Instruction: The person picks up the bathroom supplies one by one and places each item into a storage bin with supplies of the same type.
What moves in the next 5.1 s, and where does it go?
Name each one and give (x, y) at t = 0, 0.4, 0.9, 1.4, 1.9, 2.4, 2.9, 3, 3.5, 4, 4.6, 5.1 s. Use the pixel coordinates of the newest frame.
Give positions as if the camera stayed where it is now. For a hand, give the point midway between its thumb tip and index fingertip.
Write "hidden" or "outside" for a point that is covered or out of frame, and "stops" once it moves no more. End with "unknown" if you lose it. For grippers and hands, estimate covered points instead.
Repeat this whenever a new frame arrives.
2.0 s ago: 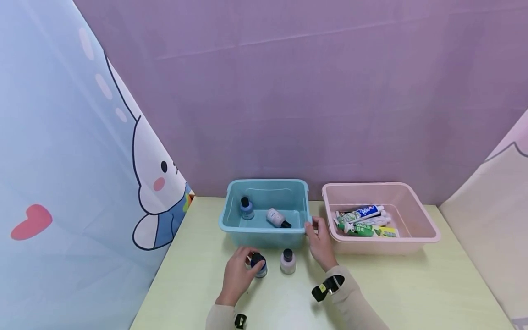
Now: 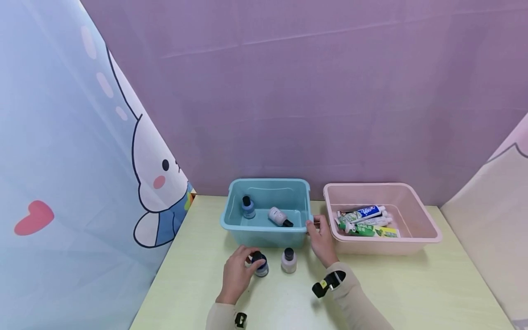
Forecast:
dark blue bottle with black cap: (261, 265) (260, 264) (257, 261) (255, 257) (253, 252) (253, 251) (253, 247) (252, 245) (247, 236) (246, 231) (244, 217) (245, 210)
left hand: (261, 256) (259, 254) (257, 252) (254, 248) (252, 244) (252, 242) (252, 237) (251, 235) (247, 226) (245, 220) (242, 207) (244, 200)

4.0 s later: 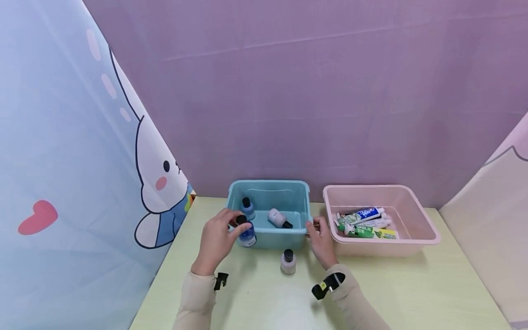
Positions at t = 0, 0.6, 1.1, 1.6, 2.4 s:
dark blue bottle with black cap: (246, 232) (244, 219) (245, 211) (244, 209) hidden
left hand: (245, 221) (242, 208) (245, 202) (246, 200) unknown

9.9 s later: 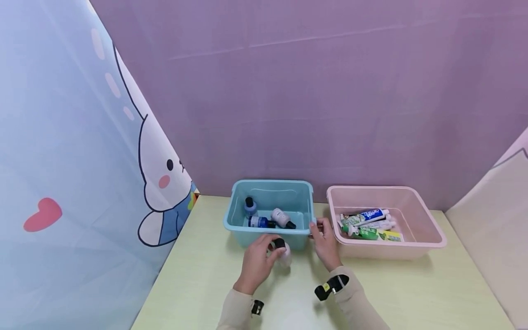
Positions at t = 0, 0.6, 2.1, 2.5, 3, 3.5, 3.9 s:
pale pink bottle with black cap: (283, 254) (278, 245) (267, 215) (265, 209) (263, 205) (261, 202) hidden
left hand: (281, 245) (275, 238) (264, 207) (263, 200) (264, 198) (263, 194) unknown

